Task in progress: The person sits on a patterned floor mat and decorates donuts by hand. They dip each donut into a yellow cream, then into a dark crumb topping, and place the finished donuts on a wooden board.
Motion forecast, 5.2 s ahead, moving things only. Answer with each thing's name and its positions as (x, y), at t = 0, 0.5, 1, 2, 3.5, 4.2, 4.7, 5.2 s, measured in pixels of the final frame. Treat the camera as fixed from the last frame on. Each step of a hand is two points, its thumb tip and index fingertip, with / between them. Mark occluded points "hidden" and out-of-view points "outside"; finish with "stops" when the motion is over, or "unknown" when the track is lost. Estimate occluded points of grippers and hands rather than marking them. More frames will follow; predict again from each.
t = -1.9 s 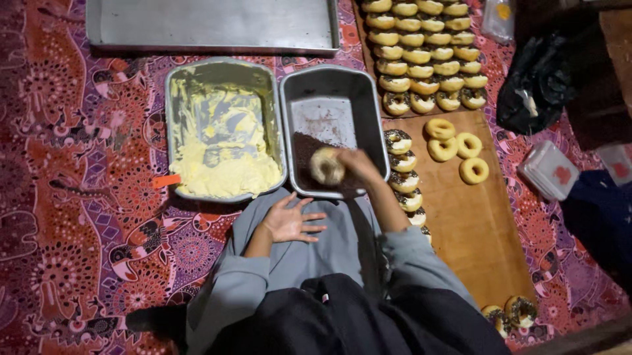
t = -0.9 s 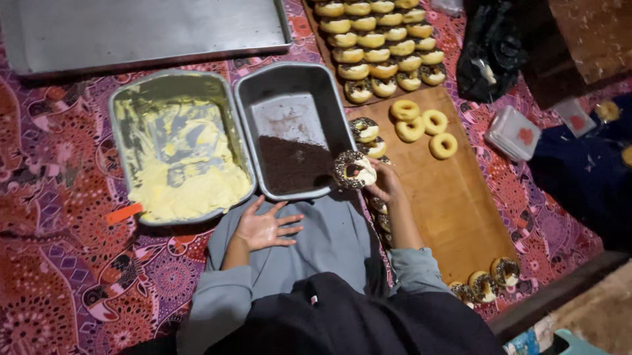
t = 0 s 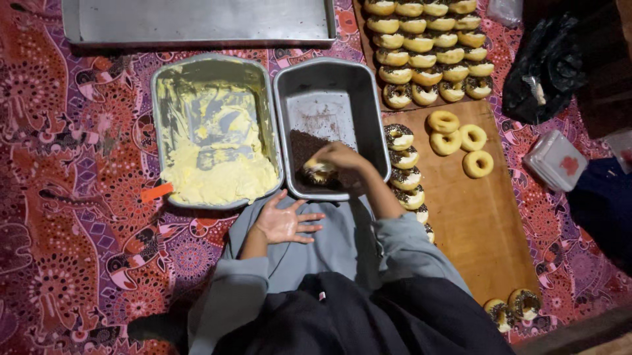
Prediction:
ring donut with cream and crumbs: (319, 171) (429, 143) (393, 119) (399, 126) stops
right hand: (318, 159)/(312, 162) (440, 150)/(441, 138) (400, 117)/(402, 111) (388, 170)/(413, 137) (408, 139)/(434, 125) (393, 201)/(422, 175) (390, 187)/(419, 158) (391, 167)/(420, 137)

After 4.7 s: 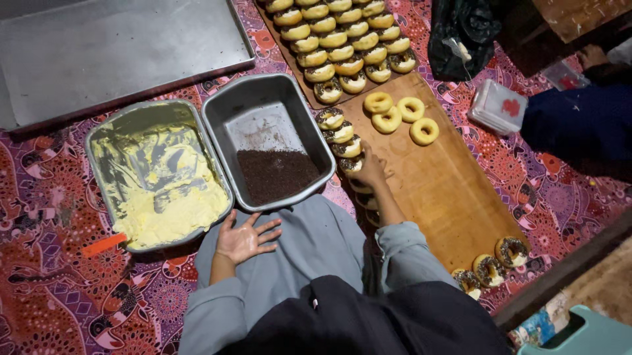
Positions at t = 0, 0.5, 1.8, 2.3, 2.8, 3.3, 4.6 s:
golden ring donut: (378, 102) (378, 102) (376, 102) (385, 101) (264, 243) (191, 291) (162, 259)
golden ring donut: (386, 119) (386, 119) hidden (389, 110) (249, 253) (181, 282) (175, 235)
left hand: (234, 209)/(262, 210) (232, 208)/(265, 209) (231, 211)/(264, 211) (232, 212)/(263, 212) (232, 241)/(250, 224) (160, 289)/(178, 266) (167, 255)/(175, 232)
right hand: (345, 176)/(364, 141) (340, 157)/(359, 121) (369, 118)/(381, 94) (373, 112)/(389, 106) (268, 244)/(260, 229) (209, 300)/(194, 286) (192, 263)/(170, 258)

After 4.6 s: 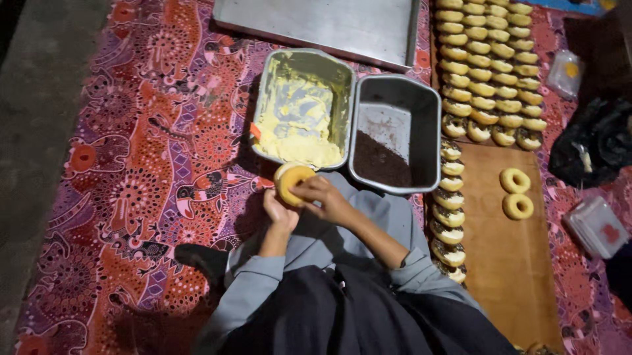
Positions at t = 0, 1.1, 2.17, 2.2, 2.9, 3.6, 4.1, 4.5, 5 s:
golden ring donut: (297, 185) (393, 173) outside outside outside outside outside outside hidden
golden ring donut: (286, 177) (337, 207) (340, 209) (340, 209) (372, 215) (399, 171) (514, 266) outside (500, 336)
left hand: (276, 187)/(290, 174) (319, 195)/(335, 194) (324, 198)/(339, 194) (324, 200)/(339, 196) (347, 201)/(356, 203) (341, 187)/(360, 193) (347, 189)/(367, 195) (353, 193)/(371, 199) (355, 196)/(371, 201)
right hand: (306, 203)/(298, 188) (406, 171)/(398, 163) outside outside (389, 206)/(377, 200) (406, 172)/(401, 167) (529, 283)/(530, 268) outside (516, 347)/(520, 343)

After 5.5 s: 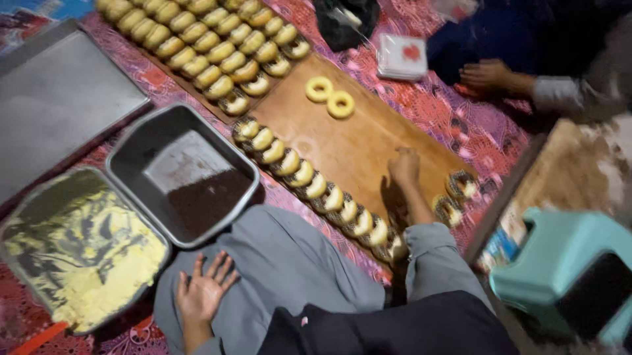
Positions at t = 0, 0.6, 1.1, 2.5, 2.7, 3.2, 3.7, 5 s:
golden ring donut: (319, 89) (313, 103) (312, 125) (97, 309) (97, 282) (91, 278) (83, 325) (127, 261)
golden ring donut: (340, 104) (340, 104) hidden (182, 297) (169, 301) (155, 294) (162, 290) (162, 261)
left hand: (180, 271)/(202, 255) (166, 266)/(192, 247) (168, 260)/(191, 243) (124, 342)/(135, 325) (112, 350)/(117, 331) (94, 346)/(104, 316) (92, 333)/(105, 304) (92, 293)/(106, 268)
right hand: (394, 156)/(396, 145) (302, 118)/(312, 102) (314, 133)/(314, 120) (120, 315)/(103, 305) (105, 282)/(94, 278) (97, 282)/(88, 278) (116, 323)/(97, 323) (149, 269)/(129, 266)

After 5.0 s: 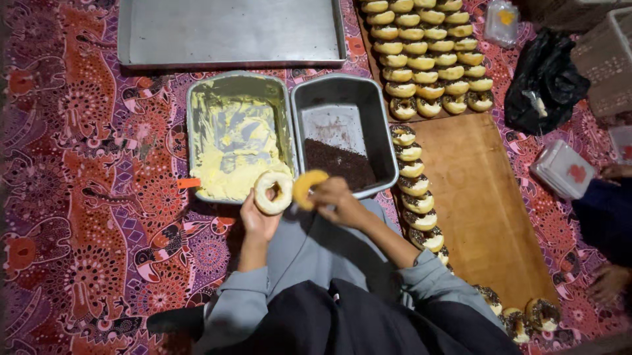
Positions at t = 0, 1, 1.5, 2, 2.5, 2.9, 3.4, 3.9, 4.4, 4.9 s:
golden ring donut: (311, 188) (366, 172) (482, 256) (484, 280) (482, 287) stops
golden ring donut: (274, 192) (305, 216) (303, 213) (319, 226) (336, 210) (332, 180) (401, 210) (478, 260) (483, 266) (483, 266)
left hand: (251, 188)/(269, 176) (284, 210)/(301, 205) (284, 202)/(303, 198) (301, 214)/(322, 210) (303, 213)/(318, 209) (302, 203)/(320, 205) (301, 202)/(320, 204) (307, 206)/(325, 203) stops
right hand: (314, 204)/(305, 192) (380, 169)/(367, 158) (501, 267)/(507, 259) (504, 284)/(503, 278) (351, 201)/(341, 196) (329, 184)/(327, 176) (417, 213)/(409, 203) (490, 264)/(492, 258) (494, 303)/(523, 280) (479, 295)/(511, 266)

